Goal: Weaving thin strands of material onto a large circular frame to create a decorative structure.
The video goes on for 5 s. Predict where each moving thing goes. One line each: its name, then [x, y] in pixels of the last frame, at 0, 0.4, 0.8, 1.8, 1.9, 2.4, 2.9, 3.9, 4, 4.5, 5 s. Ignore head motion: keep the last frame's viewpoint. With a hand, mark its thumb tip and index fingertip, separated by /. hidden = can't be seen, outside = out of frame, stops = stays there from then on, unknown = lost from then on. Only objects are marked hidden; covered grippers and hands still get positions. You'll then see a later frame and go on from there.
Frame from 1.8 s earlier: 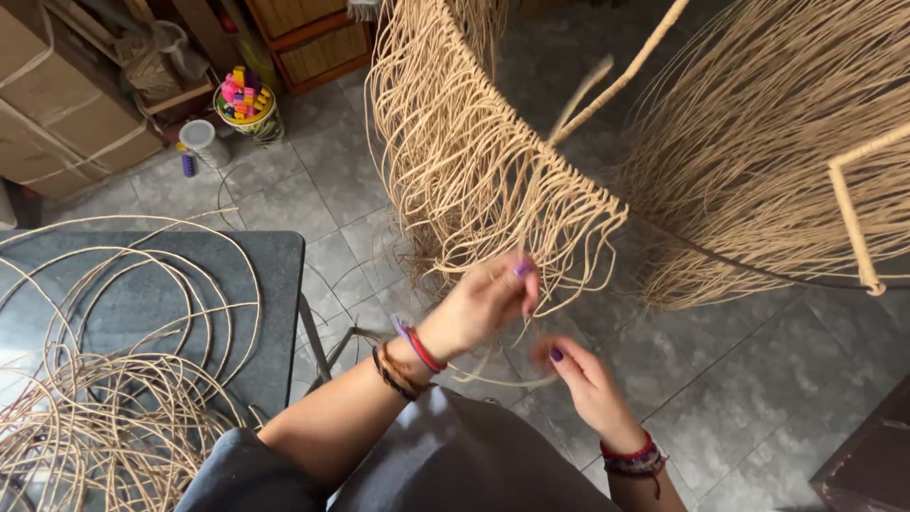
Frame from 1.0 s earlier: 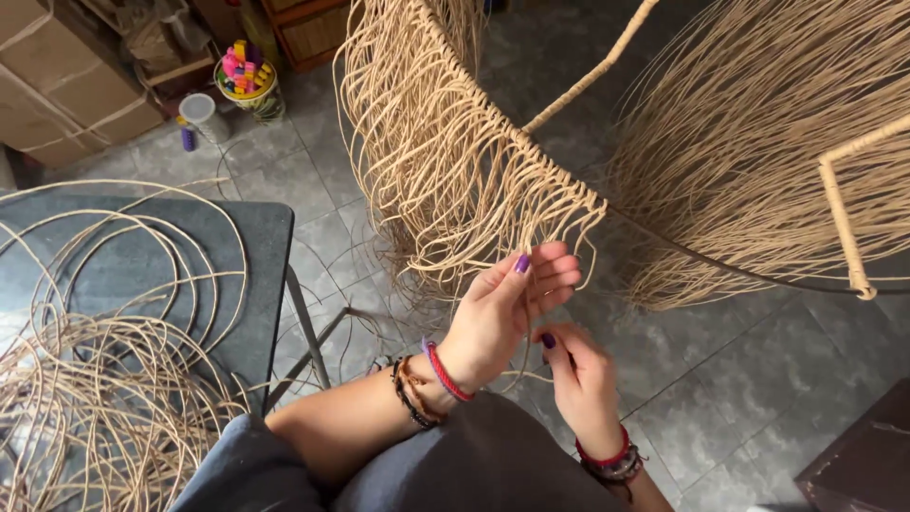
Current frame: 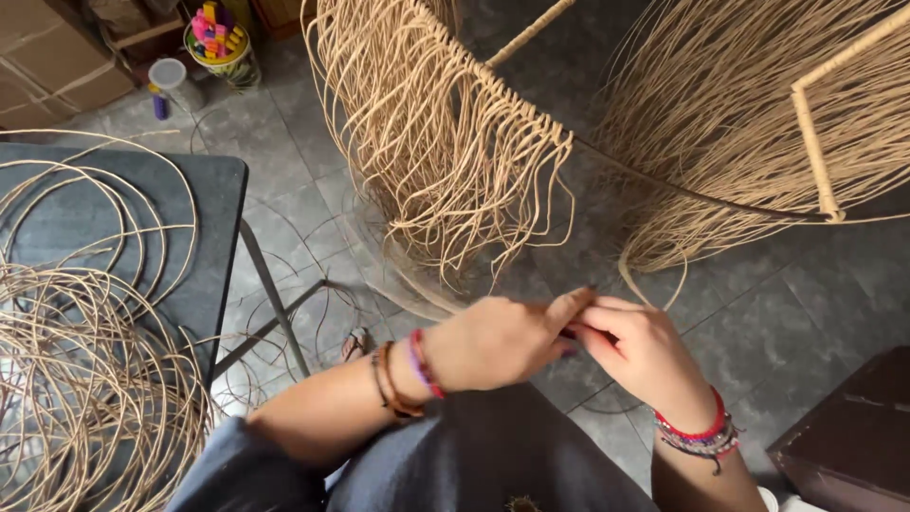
thin wicker strand: [580, 320] [594, 269] [562, 298] [572, 297] [588, 299] [645, 269] [731, 156] [720, 241] [730, 230] [688, 222] [673, 207]
left hand: [556, 340]/[560, 290] [427, 255]/[433, 249] [510, 306]/[514, 297] [519, 297]/[530, 249] [583, 324]/[596, 262] [570, 275]/[582, 262] [672, 300]/[675, 294] [742, 218]/[719, 232] [724, 203]/[720, 190] [704, 264]/[703, 254] [547, 235]/[550, 214]
right hand: [581, 324]/[568, 324] [664, 314]/[650, 313] [603, 308]/[589, 310] [606, 306]/[601, 306] [596, 306]/[589, 304] [706, 283]/[700, 288] [840, 193]/[801, 173] [694, 264]/[705, 276] [707, 243]/[716, 238] [674, 245]/[667, 245] [670, 237]/[666, 241]

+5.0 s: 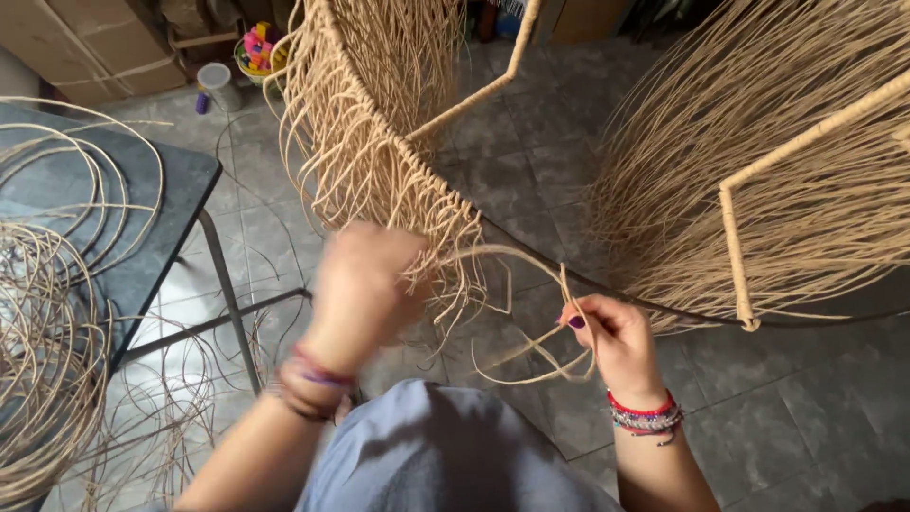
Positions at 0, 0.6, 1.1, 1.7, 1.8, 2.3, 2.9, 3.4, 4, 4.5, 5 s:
large circular frame with wicker fringe: [402, 144] [402, 144] [402, 144] [402, 144] [402, 144] [402, 144] [402, 144] [402, 144] [402, 144] [391, 181] [394, 152]
thin wicker strand: [563, 284] [564, 289] [572, 292] [567, 297] [549, 293] [516, 299] [517, 274] [516, 265] [423, 305] [374, 295] [398, 275]
left hand: [427, 286]/[426, 265] [396, 228]/[427, 215] [459, 273]/[455, 242] [520, 291]/[542, 269] [444, 256]/[469, 252] [519, 306]/[548, 291] [497, 136]/[481, 192] [476, 101]/[471, 156] [410, 321]/[409, 365] [376, 337]/[368, 373] [431, 314]/[442, 318]
right hand: [568, 316]/[563, 319] [575, 323]/[570, 317] [582, 328]/[575, 321] [574, 329]/[553, 326] [552, 329]/[528, 323] [541, 318]/[529, 335] [532, 317]/[534, 315] [517, 323]/[497, 331] [465, 364]/[460, 344] [503, 287]/[513, 286] [489, 261]/[499, 256]

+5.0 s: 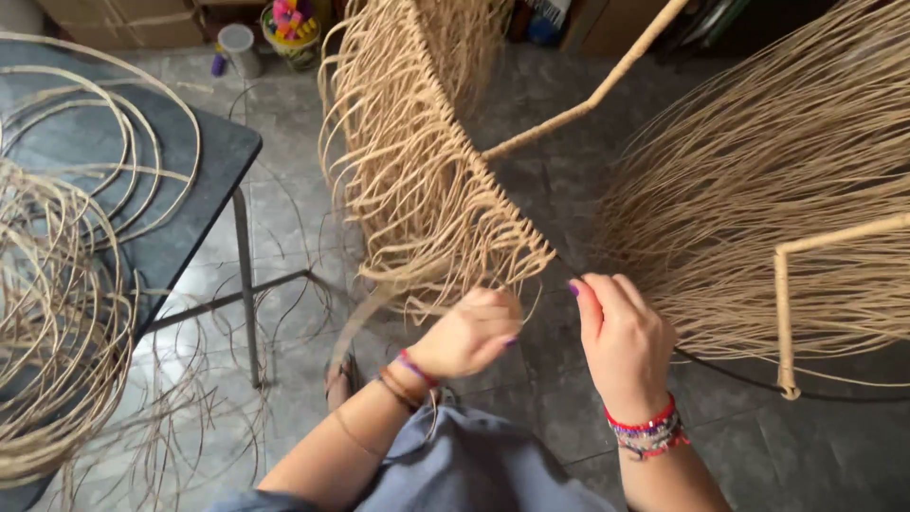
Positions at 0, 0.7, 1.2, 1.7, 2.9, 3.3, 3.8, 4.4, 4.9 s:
large circular frame with wicker fringe: [478, 161] [505, 115] [507, 77] [486, 65] [436, 46] stops
thin wicker strand: [476, 289] [544, 296] [544, 296] hidden hidden hidden hidden hidden hidden
thin wicker strand: hidden hidden hidden hidden hidden hidden outside [9, 122] outside
left hand: [503, 331]/[508, 335] [501, 296]/[506, 234] [476, 256]/[477, 193] [449, 246]/[442, 201] outside outside outside [30, 128]/[65, 135] [49, 141]/[85, 145]
right hand: [574, 286]/[583, 281] [582, 237]/[584, 229] [574, 202]/[572, 172] [528, 217]/[541, 166] [11, 307]/outside outside outside [126, 178]/[114, 152] [238, 204]/[229, 198]

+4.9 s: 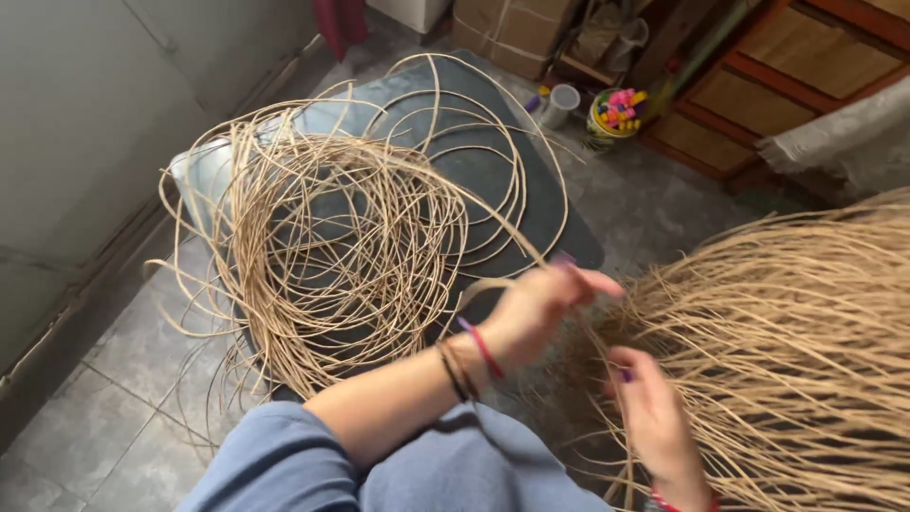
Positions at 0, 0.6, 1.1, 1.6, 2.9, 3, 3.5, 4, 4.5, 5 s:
thin wicker strand: [526, 245] [642, 331] [701, 487] outside outside outside outside outside outside outside
left hand: [578, 283]/[596, 300] [677, 384]/[686, 421] [736, 441]/[729, 485] outside outside outside outside outside outside outside
right hand: [625, 374]/[611, 354] [643, 434]/[636, 410] outside outside outside outside outside outside outside outside

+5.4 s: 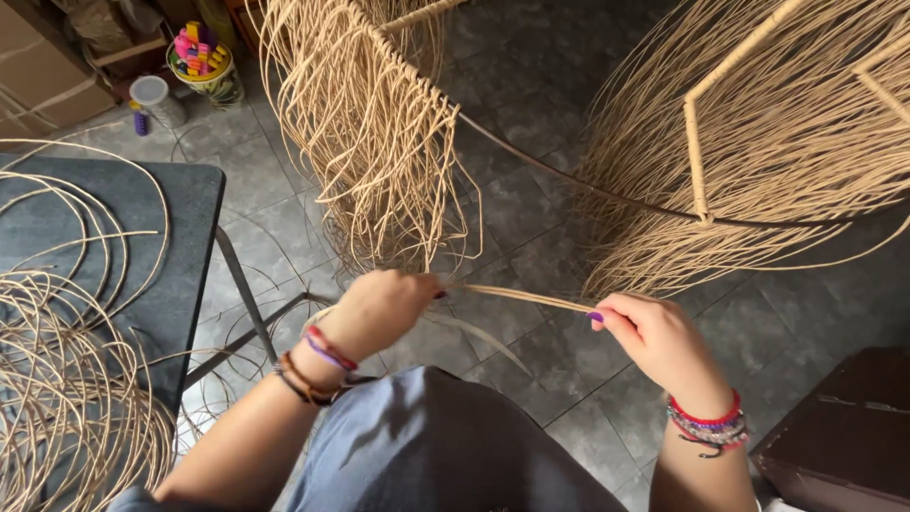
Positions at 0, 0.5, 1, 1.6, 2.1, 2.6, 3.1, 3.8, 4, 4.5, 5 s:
thin wicker strand: [523, 296] [522, 302] [496, 280] [541, 113] [530, 141] [563, 208] [594, 200] [560, 206] [551, 192] [552, 196] [539, 202]
left hand: [433, 305]/[434, 303] [466, 308]/[483, 296] [425, 259]/[429, 259] [489, 249]/[509, 232] [532, 214]/[540, 171] [553, 240]/[542, 262] [581, 177]/[578, 147] [516, 202]/[500, 208] [491, 187]/[476, 190] [538, 203]/[532, 183] [425, 162]/[413, 155]
right hand: [595, 317]/[589, 322] [561, 318]/[557, 333] [560, 315]/[553, 311] [624, 151]/[615, 135] [569, 152]/[562, 149] [562, 245]/[558, 222] [593, 213]/[599, 203] [562, 226]/[558, 227] [552, 221]/[546, 221] [554, 216]/[541, 216] [550, 218]/[536, 217]

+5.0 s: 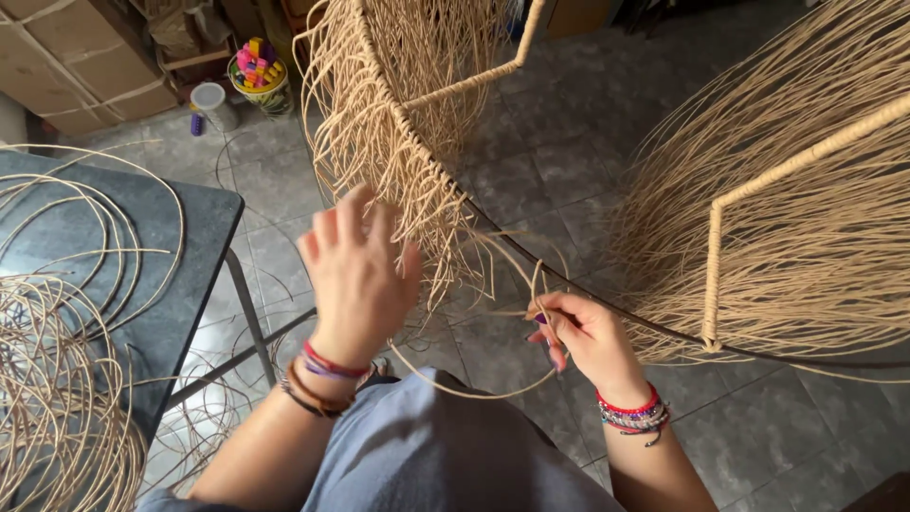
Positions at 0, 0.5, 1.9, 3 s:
left hand: [415, 245]/[402, 237] [469, 266]/[486, 258] [400, 222]/[404, 233] [490, 288]/[527, 286]
right hand: [547, 311]/[533, 307] [552, 308]/[538, 306] [533, 313]/[525, 308] [529, 315]/[512, 309]

